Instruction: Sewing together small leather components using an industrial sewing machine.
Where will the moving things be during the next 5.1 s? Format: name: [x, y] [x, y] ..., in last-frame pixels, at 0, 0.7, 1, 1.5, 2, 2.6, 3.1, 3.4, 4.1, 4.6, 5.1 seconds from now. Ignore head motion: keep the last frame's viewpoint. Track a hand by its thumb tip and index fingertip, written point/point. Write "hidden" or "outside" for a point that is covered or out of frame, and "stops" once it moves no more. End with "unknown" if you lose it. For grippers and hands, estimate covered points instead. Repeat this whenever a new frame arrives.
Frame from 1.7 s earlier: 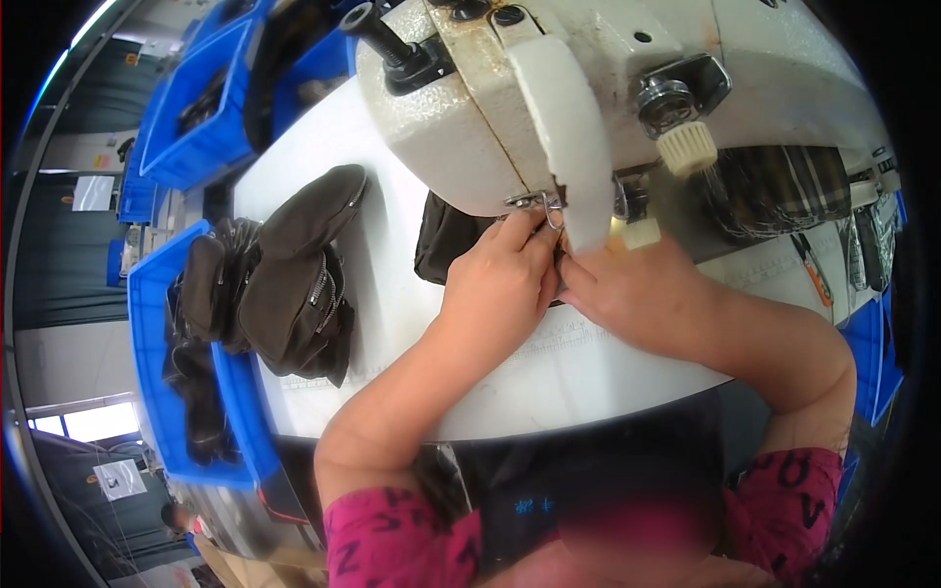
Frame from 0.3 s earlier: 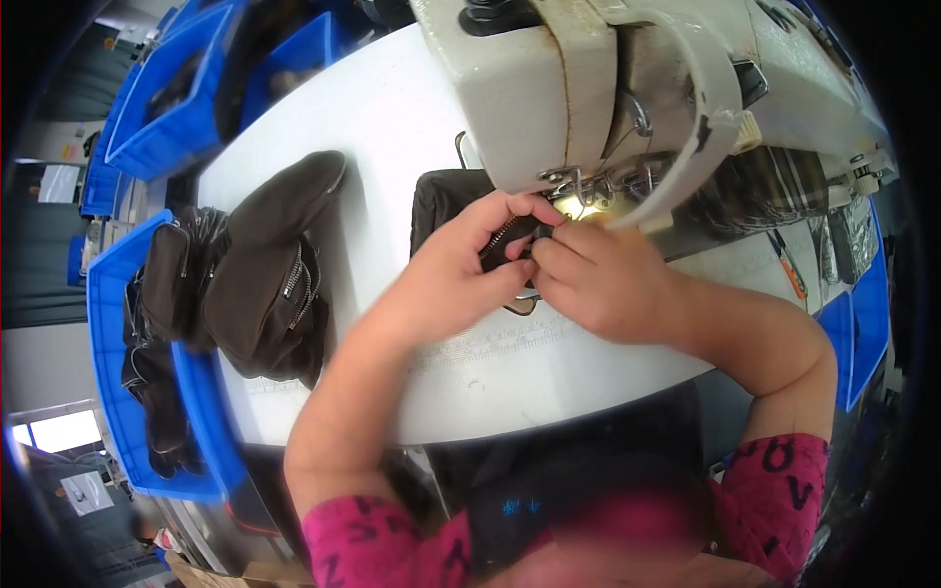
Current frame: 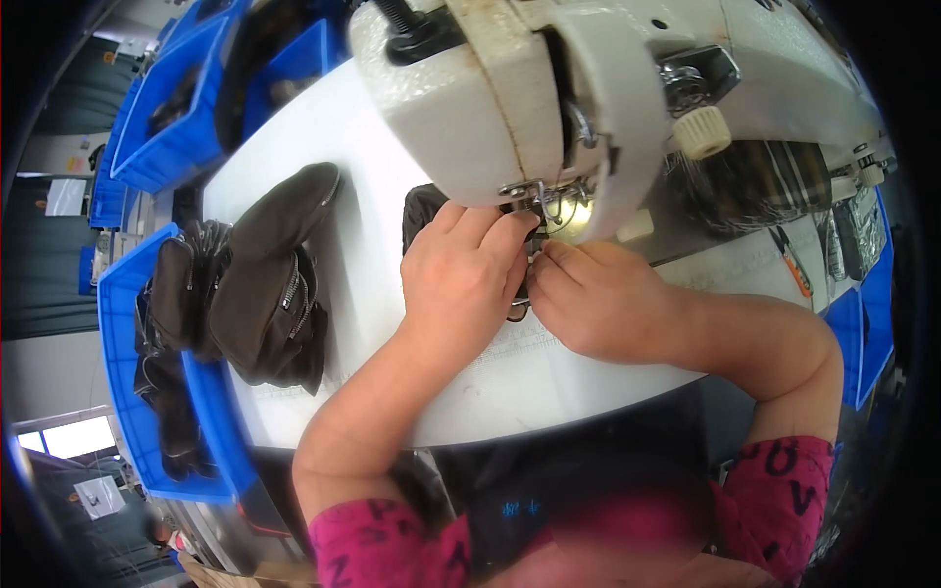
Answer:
dark brown zippered pouch with grey lining: [448, 228] [443, 247] [443, 244] [441, 240] [438, 244] [443, 242] [433, 249] [433, 247] [437, 239] stops
left hand: [509, 244]/[524, 220] [518, 270]/[524, 252] [521, 274]/[531, 255] [526, 259]/[533, 240] [521, 274]/[533, 254] [529, 271]/[539, 259] [506, 272]/[509, 260] [509, 267]/[512, 255] [529, 263]/[532, 252] [523, 253]/[532, 238] [523, 252]/[530, 236]
right hand: [564, 307]/[561, 295] [566, 316]/[562, 296] [572, 318]/[568, 299] [576, 306]/[570, 289] [583, 329]/[573, 308] [587, 327]/[579, 305] [588, 330]/[587, 312] [589, 331]/[588, 314] [586, 315]/[578, 292] [586, 300]/[578, 278] [584, 288]/[571, 264]

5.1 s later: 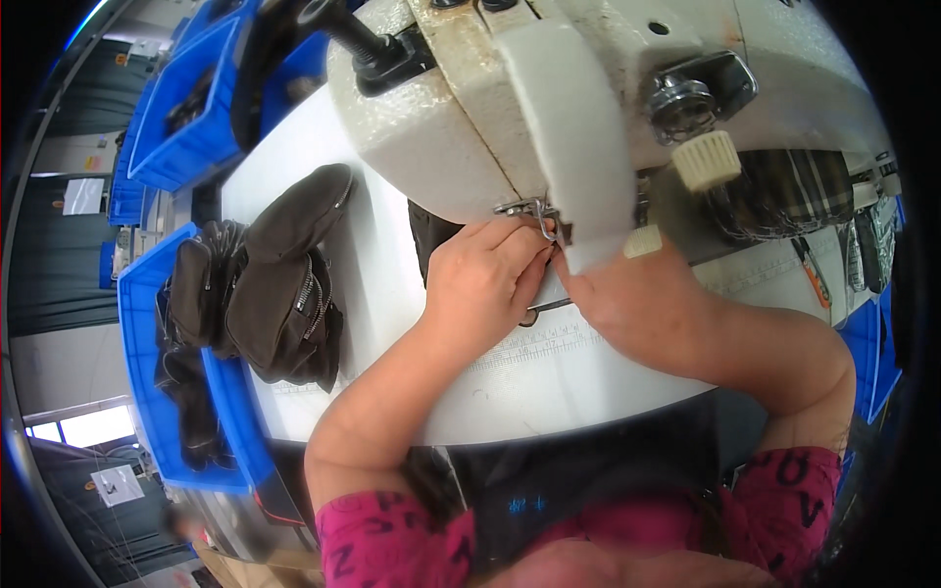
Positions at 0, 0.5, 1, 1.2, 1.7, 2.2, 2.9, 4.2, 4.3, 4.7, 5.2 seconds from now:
dark brown zippered pouch with grey lining: [447, 235] [445, 228] [442, 225] [440, 224] [475, 242] [491, 300] [482, 354] [492, 253] [491, 247] stops
left hand: [538, 255]/[544, 239] [542, 251]/[547, 240] [540, 250]/[545, 236] [540, 251]/[544, 236] [504, 283]/[506, 271] [509, 315]/[514, 313] [522, 370]/[534, 361] [525, 279]/[551, 237] [526, 270]/[545, 227] stops
right hand: [599, 292]/[586, 268] [596, 277]/[582, 253] [597, 282]/[580, 257] [596, 282]/[581, 257] [605, 273]/[594, 257] [573, 356]/[559, 339] [552, 402]/[551, 403] [583, 317]/[569, 302] [587, 308]/[566, 287] [586, 307]/[561, 281] [578, 313]/[565, 288]

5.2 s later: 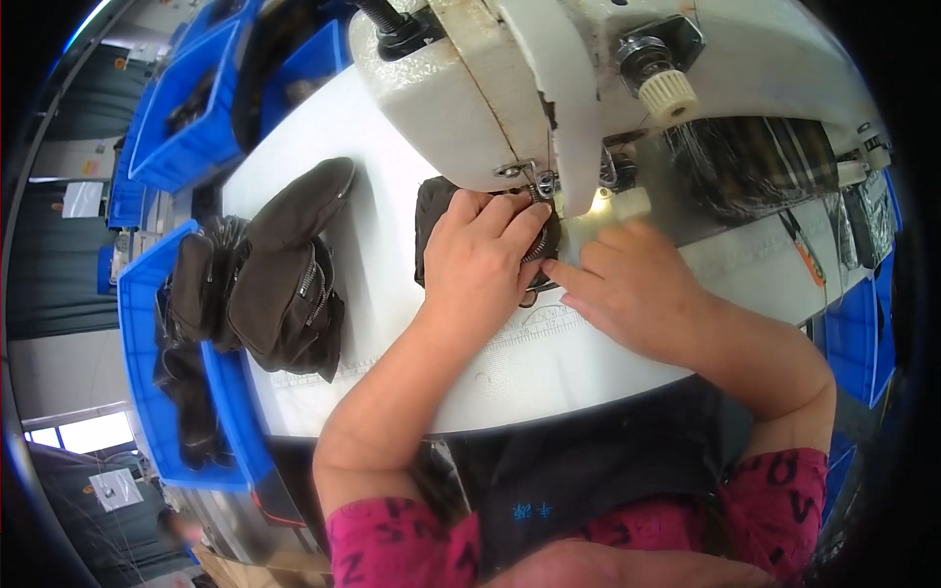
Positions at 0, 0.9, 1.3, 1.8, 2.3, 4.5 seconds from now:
dark brown zippered pouch with grey lining: [485, 229] [481, 377] [498, 439] [543, 481] stops
orange-handled thread snips: [803, 248] [797, 239] [769, 296] [624, 448] [632, 454] [595, 486]
left hand: [524, 255]/[541, 209] [399, 327]/[422, 326] [414, 390]/[440, 386] [478, 421]/[500, 426] stops
right hand: [575, 296]/[562, 272] [798, 253]/[804, 237] [775, 304]/[776, 282] [583, 443]/[587, 429] [588, 449]/[585, 445] [595, 470]/[579, 487]

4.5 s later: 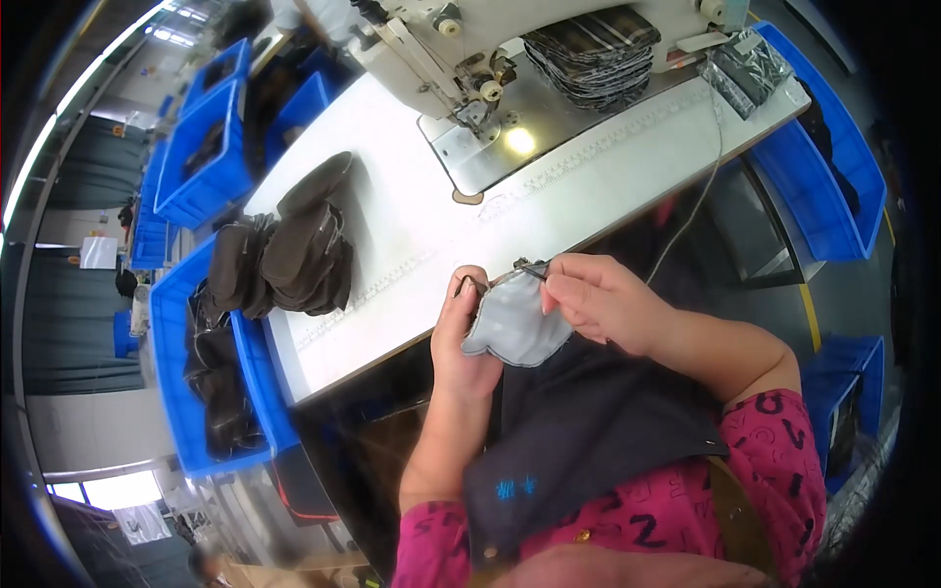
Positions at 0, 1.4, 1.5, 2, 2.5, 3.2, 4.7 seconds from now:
orange-handled thread snips: [544, 273] [545, 284] [545, 284] [543, 284] [545, 286] hidden [552, 291]
left hand: [455, 286]/[470, 284] [468, 287]/[483, 282] [468, 286]/[482, 282] [470, 282]/[482, 281] [469, 285]/[485, 282] [469, 283]/[485, 278] [486, 286]/[496, 280]

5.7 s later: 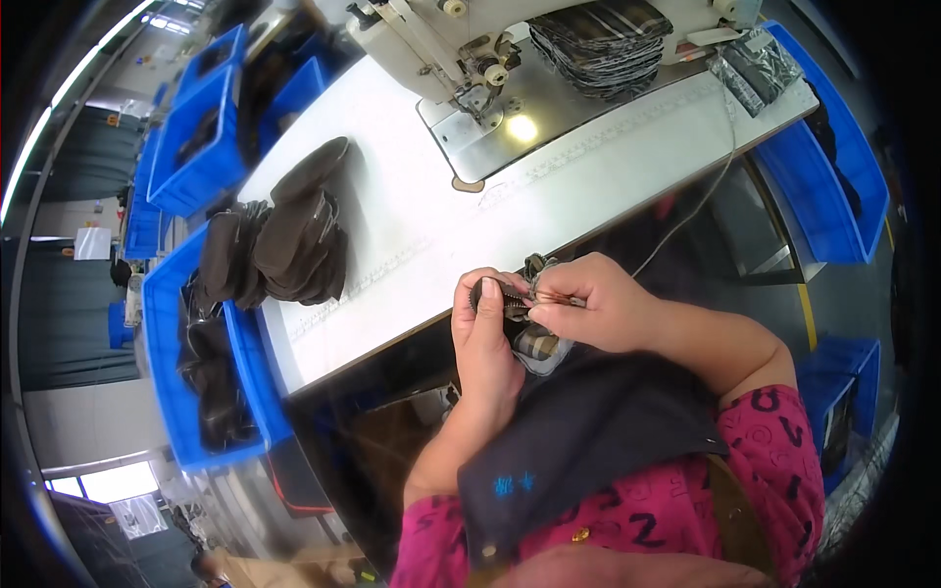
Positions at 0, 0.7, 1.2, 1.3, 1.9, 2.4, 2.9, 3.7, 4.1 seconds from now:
dark brown zippered pouch with grey lining: [529, 313] [528, 312] [509, 287] [525, 282] [536, 271] [544, 263] [545, 265] [531, 298] [512, 294]
orange-handled thread snips: [559, 300] [560, 305] [587, 283] [581, 287] [548, 305] [548, 294] [543, 284] [565, 288] [559, 290]
left hand: [486, 282]/[500, 281] [481, 271]/[503, 280] [448, 278]/[459, 270] [475, 277]/[477, 268] [475, 277]/[480, 262] [489, 282]/[498, 270] [501, 286]/[509, 280] [496, 287]/[504, 280] [438, 271]/[456, 265]
right hand: [537, 322]/[555, 319] [529, 319]/[559, 320] [578, 294]/[556, 295] [575, 386]/[534, 369] [552, 284]/[521, 314] [556, 276]/[526, 304] [548, 281]/[532, 303] [537, 297]/[559, 294] [544, 304]/[570, 304]

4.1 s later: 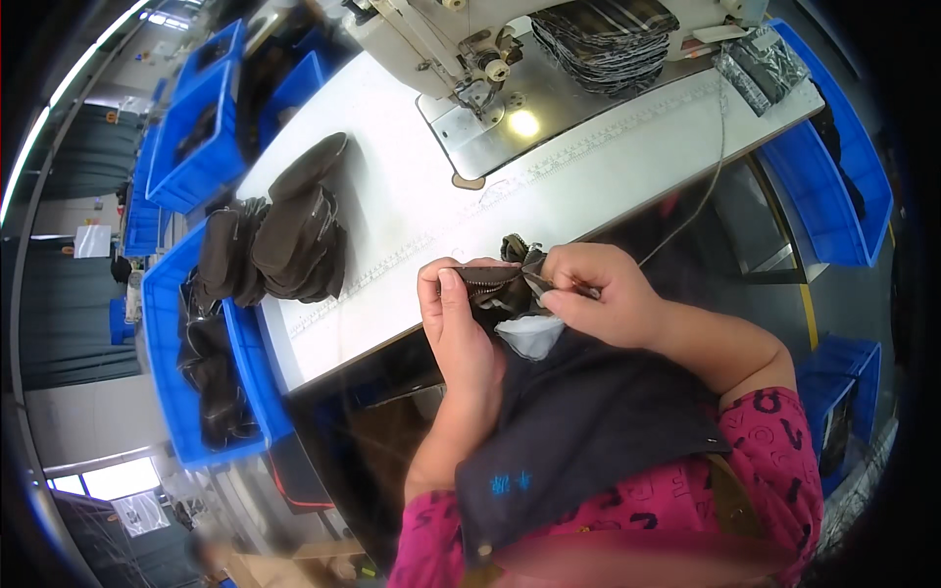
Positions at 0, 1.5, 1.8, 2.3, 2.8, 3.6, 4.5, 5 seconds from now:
dark brown zippered pouch with grey lining: [515, 294] [532, 309] [537, 321] [430, 196] [453, 165] [456, 165] [466, 141] [473, 144]
orange-handled thread snips: [562, 288] [692, 141] stops
left hand: [439, 269]/[458, 264] [461, 282]/[468, 257] [506, 301]/[490, 265] [477, 243]/[455, 215] [470, 159]/[461, 131] [471, 161]/[460, 133] [450, 153]/[439, 143] [466, 181]/[459, 158]
right hand: [547, 304]/[573, 304] [534, 279]/[545, 274] [528, 283]/[535, 279] [474, 182]/[462, 173] [517, 141]/[501, 139] [528, 162]/[516, 155] [525, 147]/[535, 145] [520, 150]/[528, 144]

